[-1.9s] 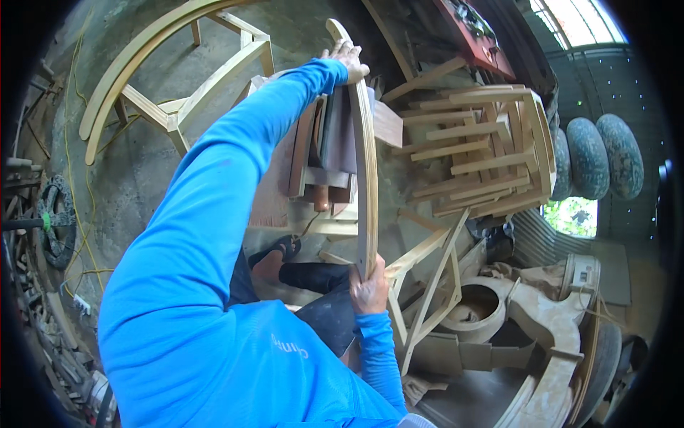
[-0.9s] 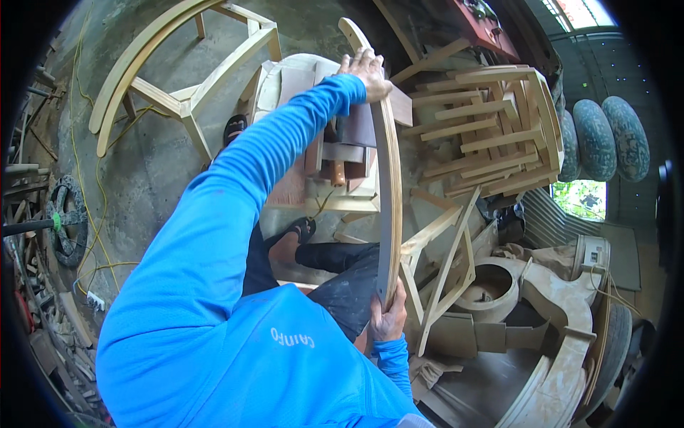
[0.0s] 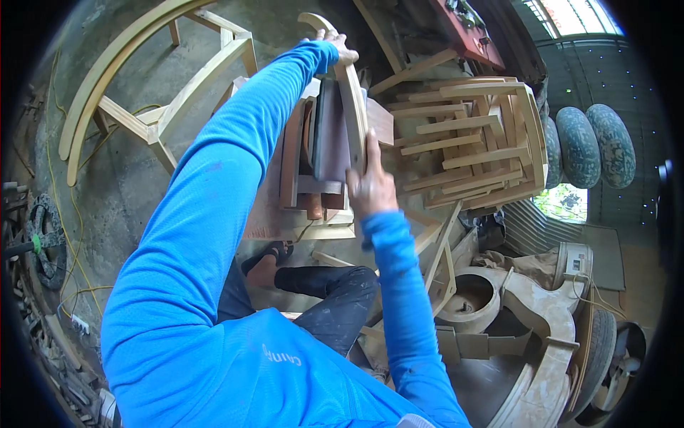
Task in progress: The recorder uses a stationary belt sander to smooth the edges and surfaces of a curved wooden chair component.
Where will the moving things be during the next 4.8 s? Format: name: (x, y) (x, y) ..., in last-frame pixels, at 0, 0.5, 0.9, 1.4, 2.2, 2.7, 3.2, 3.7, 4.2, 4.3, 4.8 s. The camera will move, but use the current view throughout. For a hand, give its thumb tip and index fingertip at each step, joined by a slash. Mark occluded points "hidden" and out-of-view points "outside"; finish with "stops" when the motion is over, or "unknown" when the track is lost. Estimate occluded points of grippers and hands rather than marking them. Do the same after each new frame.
curved wooden chair rail: (348, 83) (377, 235) (395, 277) (342, 126) (362, 71) (356, 102) (355, 128) (361, 90) (388, 71) (382, 69) (363, 79)
left hand: (352, 55)/(340, 35) (380, 131)/(369, 88) (400, 198)/(385, 139) (360, 177)/(356, 137) (378, 28)/outside (364, 60)/(350, 25) (364, 173)/(356, 133) (384, 51)/(376, 9) outside outside (377, 29)/outside
right hand: (355, 171)/(376, 133) (346, 370)/(376, 361) (362, 403)/(387, 394) (326, 301)/(342, 286) (341, 140)/(366, 124) (335, 184)/(357, 172) (312, 291)/(334, 278) (329, 177)/(356, 165) (349, 126)/(379, 116) (345, 124)/(373, 116) (325, 150)/(353, 138)

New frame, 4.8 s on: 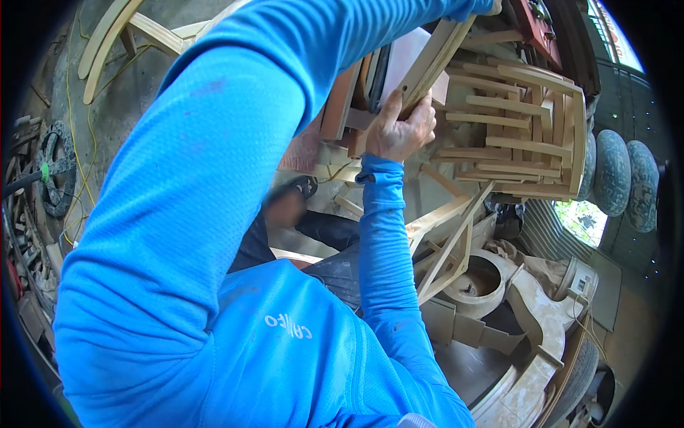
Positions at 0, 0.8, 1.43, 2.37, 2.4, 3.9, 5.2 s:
curved wooden chair rail: (449, 34) (422, 98) (425, 78) (402, 111) (401, 116) (411, 72) (420, 57)
left hand: outside (446, 57)/(461, 25) (413, 125)/(426, 87) (424, 73)/(433, 31) (420, 85)/(433, 41) (435, 20)/outside outside
right hand: (396, 91)/(426, 88) (358, 166)/(387, 160) (333, 236)/(358, 225) (352, 202)/(380, 189) (346, 214)/(373, 200) (370, 179)/(391, 171) (383, 178)/(405, 170)

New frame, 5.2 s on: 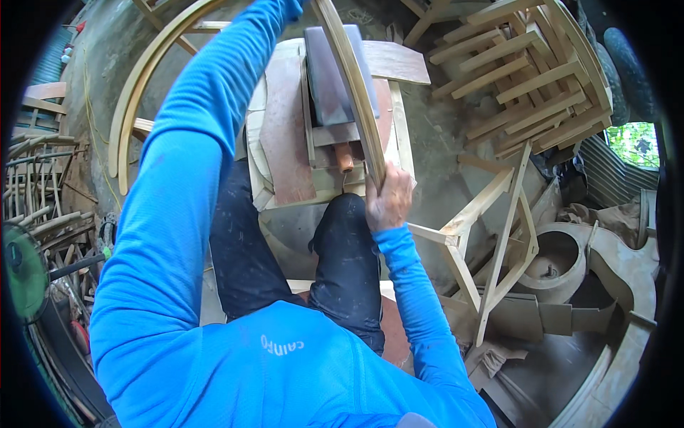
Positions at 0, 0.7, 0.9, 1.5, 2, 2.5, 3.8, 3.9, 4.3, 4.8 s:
curved wooden chair rail: (338, 45) (378, 151) (397, 205) (348, 60) (318, 4) (334, 39) (451, 217) (449, 198) (367, 86) (350, 61)
left hand: outside (372, 86)/(342, 39) (395, 129)/(360, 71) (337, 8)/outside outside (328, 7)/outside (414, 82)/(365, 31) (403, 60)/(357, 19) (324, 7)/outside (348, 30)/(323, 0)
right hand: (370, 176)/(385, 158) (393, 292)/(408, 276) (399, 334)/(415, 320) (382, 204)/(400, 169) (325, 33)/(337, 20) (369, 146)/(381, 112) (434, 397)/(454, 388) (436, 394)/(457, 383) (405, 275)/(424, 255) (379, 180)/(397, 164)

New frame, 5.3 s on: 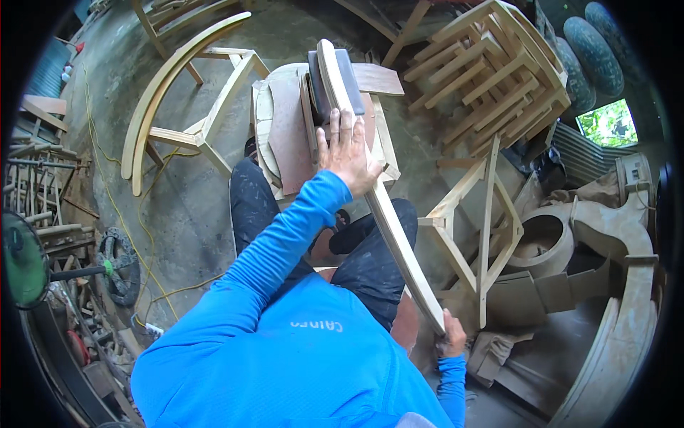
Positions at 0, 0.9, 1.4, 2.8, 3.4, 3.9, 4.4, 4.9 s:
curved wooden chair rail: (376, 193) (338, 69) (405, 165) (440, 220) (467, 177) (510, 120) outside (407, 124)
left hand: (371, 161)/(356, 119) (370, 114)/(359, 87) (418, 184)/(418, 152) (398, 140)/(411, 128) (415, 103)/(423, 81) (428, 93)/(419, 76) (401, 24)/(385, 15) (378, 75)/(372, 61)
right hand: (444, 328)/(447, 309) (387, 161)/(384, 126) (411, 323)/(407, 310) (501, 392)/(454, 378) (497, 262)/(509, 236) (631, 257)/(633, 208) unknown

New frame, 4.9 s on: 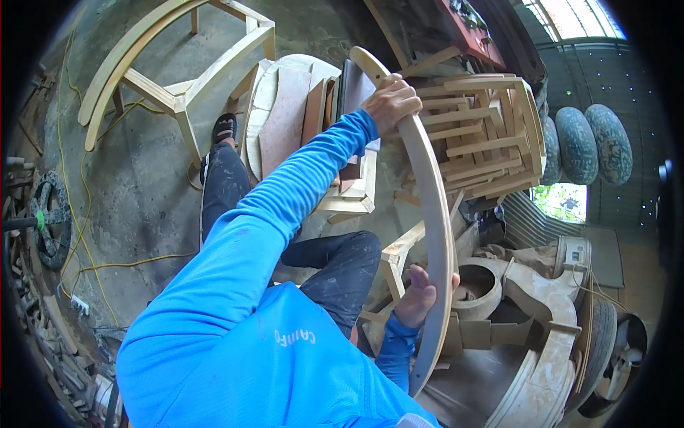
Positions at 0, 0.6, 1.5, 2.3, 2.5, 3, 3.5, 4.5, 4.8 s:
curved wooden chair rail: (430, 187) (518, 242) (531, 220) (434, 209) (445, 233) (524, 98) (509, 106) (427, 216) (408, 187)
left hand: (412, 121)/(420, 110) (452, 190)/(466, 176) (473, 196)/(473, 180) (403, 152)/(415, 143) (411, 188)/(422, 178) (483, 126)/(471, 109) (473, 127)/(466, 105) (412, 119)/(404, 101) (395, 89)/(387, 61)
right hand: (440, 291)/(458, 272) (559, 373)/(594, 328) (646, 254)/(642, 233) (473, 293)/(487, 280) (504, 324)/(514, 310) unknown

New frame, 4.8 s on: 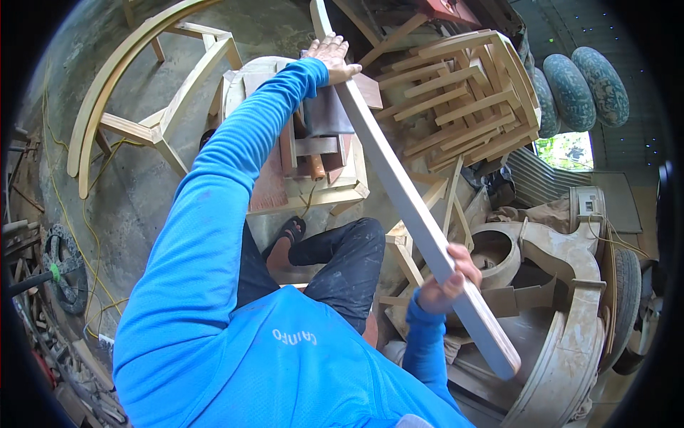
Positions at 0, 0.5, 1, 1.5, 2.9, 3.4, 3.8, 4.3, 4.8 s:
curved wooden chair rail: (387, 166) (405, 241) (388, 227) (369, 180) (373, 239) (380, 228) (389, 270) (363, 175) (338, 116)
left hand: (358, 68)/(345, 43) (391, 182)/(374, 137) (374, 164)/(363, 121) (350, 93)/(342, 62) (369, 184)/(359, 143) (347, 123)/(336, 87) (359, 160)/(345, 122) (338, 77)/(330, 47) (333, 46)/(322, 11)
right hand: (456, 277)/(458, 261) (469, 375)/(477, 359) (444, 375)/(456, 362) (408, 300)/(422, 289) (441, 342)/(442, 331) (422, 342)/(435, 331) (433, 398)/(447, 387) (408, 325)/(425, 317) (355, 214)/(373, 205)

